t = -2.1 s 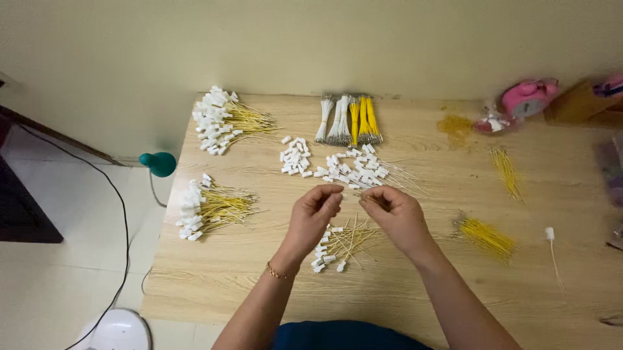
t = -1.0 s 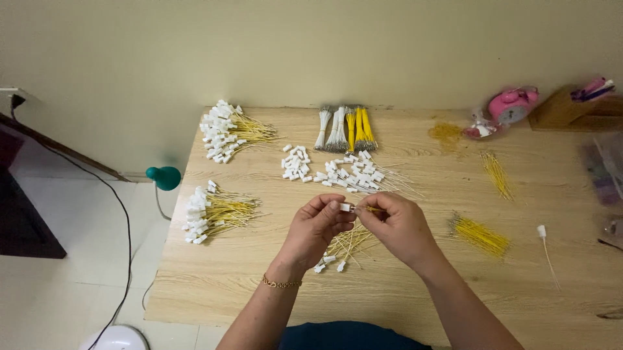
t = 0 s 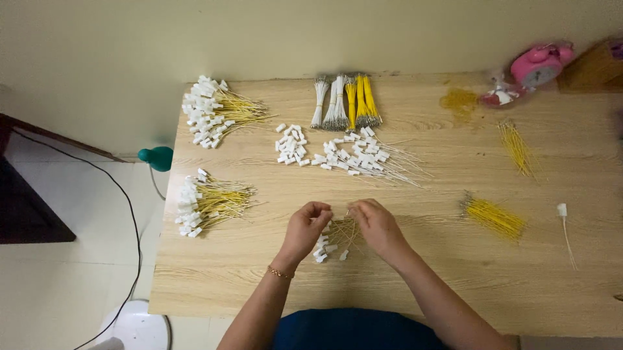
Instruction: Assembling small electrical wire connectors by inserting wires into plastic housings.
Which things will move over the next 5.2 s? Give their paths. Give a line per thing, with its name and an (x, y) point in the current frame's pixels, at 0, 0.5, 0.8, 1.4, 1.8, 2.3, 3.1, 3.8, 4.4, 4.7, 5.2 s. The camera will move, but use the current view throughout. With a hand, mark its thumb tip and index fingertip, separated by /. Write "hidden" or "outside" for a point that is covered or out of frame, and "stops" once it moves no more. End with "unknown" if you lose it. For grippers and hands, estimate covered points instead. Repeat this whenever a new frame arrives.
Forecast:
white connector with wire lead: hidden (351, 173) (352, 172) (351, 184) (343, 199) (332, 207) (340, 207) hidden hidden hidden hidden
white connector with wire lead: hidden hidden hidden hidden hidden hidden hidden (326, 192) (321, 181) (319, 204) (323, 209)
few yellow wires: (351, 211) (383, 192) (387, 185) (379, 192) (367, 203) (362, 215) (360, 209) (339, 219) (341, 194) (335, 210) (340, 216)
left hand: (333, 217)/(331, 211) (352, 179)/(350, 171) (352, 178)/(350, 172) (354, 187)/(353, 176) (342, 202)/(344, 197) (320, 199)/(326, 192) (331, 202)/(333, 196) (326, 197)/(329, 185) (311, 180)/(320, 176) (308, 193)/(322, 191) (310, 196)/(323, 195)
right hand: (354, 210)/(349, 210) (378, 197)/(377, 195) (384, 192)/(381, 188) (368, 200)/(369, 192) (356, 209)/(353, 199) (354, 221)/(353, 216) (348, 216)/(347, 211) (341, 222)/(337, 218) (343, 198)/(338, 193) (339, 217)/(334, 212) (349, 221)/(348, 222)

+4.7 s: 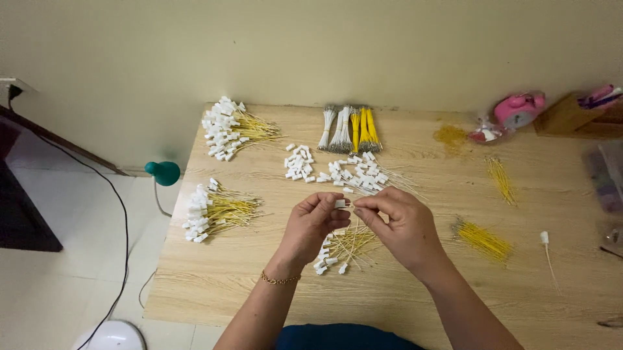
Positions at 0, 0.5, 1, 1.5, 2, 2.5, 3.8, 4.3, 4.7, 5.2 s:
white connector with wire lead: (340, 203) (344, 207) (346, 208) (349, 207) (351, 215) hidden hidden hidden hidden hidden
white connector with wire lead: hidden hidden hidden hidden hidden (337, 181) (320, 200) (334, 167) (359, 178) (344, 214)
small bunch of yellow wires: (482, 236) (482, 236) (482, 236) (482, 236) (482, 236) (482, 236) (505, 203) (423, 209) (373, 227) (387, 213)
left hand: (329, 196)/(340, 197) (331, 198)/(341, 199) (333, 198)/(341, 198) (337, 198)/(345, 199) (341, 210)/(346, 213) (340, 195)/(340, 188) (319, 202)/(322, 196) (329, 174)/(328, 162) (350, 183)/(354, 173) (345, 220)/(345, 203)
right hand: (361, 212)/(357, 207) (370, 214)/(369, 216) (371, 214)/(371, 219) (367, 210)/(363, 206) (359, 216)/(360, 219) (347, 226)/(347, 227) (500, 205)/(502, 203) (426, 216)/(419, 211) (377, 236)/(369, 232) (373, 223)/(370, 212)

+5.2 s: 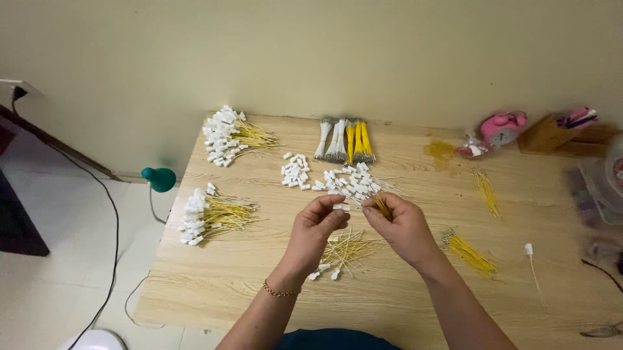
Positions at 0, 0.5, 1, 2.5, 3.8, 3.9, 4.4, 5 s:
white connector with wire lead: hidden hidden hidden (322, 189) (345, 201) (348, 202) (348, 204) (338, 217)
small bunch of yellow wires: (382, 205) (378, 208) (374, 209) (384, 207) (380, 201) (379, 203) (373, 203) (350, 213)
left hand: (342, 212)/(342, 197) (342, 213)/(343, 196) (342, 213)/(345, 198) (321, 194)/(324, 186) (347, 206)/(342, 192) (348, 208)/(344, 193) (351, 209)/(348, 195) (341, 223)/(339, 212)
right hand: (368, 215)/(365, 205) (369, 214)/(372, 213) (365, 216)/(364, 213) (378, 210)/(377, 211) (370, 205)/(369, 204) (370, 207)/(368, 205) (367, 212)/(363, 212) (347, 219)/(352, 220)

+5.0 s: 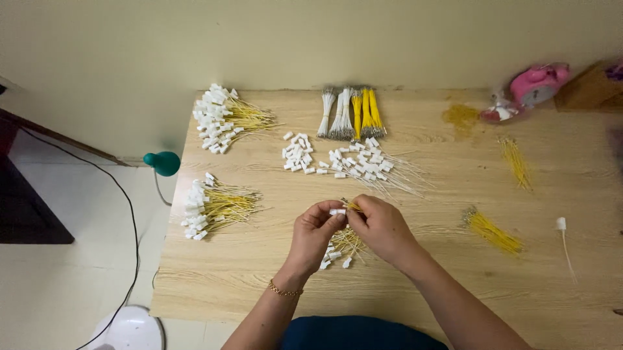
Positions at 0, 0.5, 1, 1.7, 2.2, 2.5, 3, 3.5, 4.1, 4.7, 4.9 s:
white connector with wire lead: (338, 212) (328, 220) (328, 220) hidden hidden hidden hidden hidden hidden hidden hidden
white connector with wire lead: (310, 170) (310, 170) (307, 172) (332, 217) (331, 223) (338, 223) (336, 217) (339, 215) (334, 216) (331, 220) (331, 226)
small bunch of yellow wires: (352, 206) (371, 194) (385, 188) (376, 213) (381, 218) (381, 225) (378, 224) (380, 220) (352, 213) (345, 223) (349, 223)
left hand: (343, 218)/(340, 205) (316, 201)/(316, 190) (310, 178)/(308, 170) (348, 211)/(349, 203) (338, 219)/(335, 200) (337, 219)/(339, 201) (335, 215)/(336, 197) (338, 216)/(338, 200) (338, 218)/(337, 208) (317, 186)/(314, 175) (320, 181)/(316, 172)
right hand: (348, 215)/(354, 216) (369, 199)/(366, 192) (371, 194)/(370, 188) (359, 219)/(355, 212) (365, 224)/(362, 218) (364, 233)/(362, 226) (368, 232)/(363, 229) (366, 225)/(359, 223) (350, 222)/(352, 221) (343, 221)/(347, 231) (349, 226)/(355, 233)

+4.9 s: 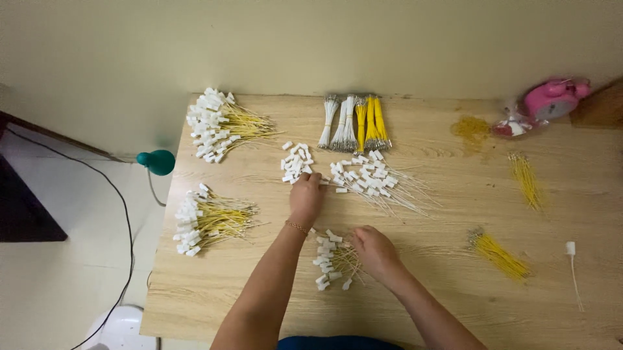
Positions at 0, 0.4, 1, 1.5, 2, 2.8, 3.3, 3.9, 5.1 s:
white connector with wire lead: (323, 182) (325, 189) (325, 199) (348, 262) (339, 261) (347, 262) (344, 244) hidden hidden
white connector with wire lead: hidden hidden hidden (324, 189) (324, 189) (324, 189) (324, 189) (327, 182) (350, 248)
small bunch of yellow wires: (353, 236) (372, 211) (398, 225) (379, 249) (393, 252) (389, 249) (363, 232) (365, 235) (386, 262)
left hand: (323, 187)/(319, 176) (320, 192)/(319, 188) (328, 198)/(325, 188) (343, 238)/(350, 228) (334, 239)/(339, 223) (338, 244)/(343, 225) (338, 237)/(341, 224) (325, 189)/(326, 182) (336, 242)/(344, 229)
right hand: (354, 240)/(359, 247) (362, 216)/(362, 213) (385, 230)/(388, 227) (361, 258)/(363, 252) (369, 261)/(371, 251) (372, 260)/(367, 249) (355, 242)/(360, 240) (365, 234)/(360, 214) (372, 264)/(365, 261)

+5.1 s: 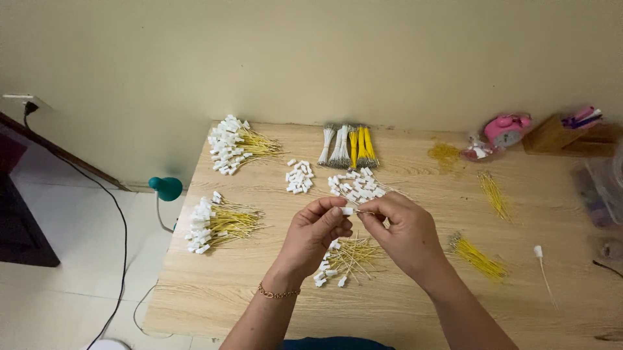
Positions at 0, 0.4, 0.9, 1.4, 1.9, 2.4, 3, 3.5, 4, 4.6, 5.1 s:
white connector with wire lead: hidden hidden hidden hidden hidden hidden (333, 197) (333, 188) (342, 202) (346, 209) (346, 210)
small bunch of yellow wires: (374, 214) (379, 209) (376, 210) (371, 212) (361, 218) (359, 224) (356, 233) (377, 194) (369, 203) (371, 212) (369, 211)
left hand: (337, 210)/(342, 203) (331, 205)/(339, 198) (332, 206)/(340, 200) (336, 208)/(341, 202) (333, 220)/(337, 214) (338, 223)/(339, 221) (332, 203)/(334, 194) (335, 194)/(335, 184) (343, 211)/(342, 196) (342, 212)/(346, 200) (340, 213)/(346, 202)
right hand: (364, 217)/(359, 214) (367, 216)/(364, 209) (366, 216)/(364, 215) (358, 216)/(359, 217) (354, 219)/(354, 221) (352, 228)/(352, 226) (355, 237)/(349, 233) (371, 196)/(367, 193) (369, 205)/(369, 205) (373, 212)/(371, 212) (372, 214)/(367, 212)

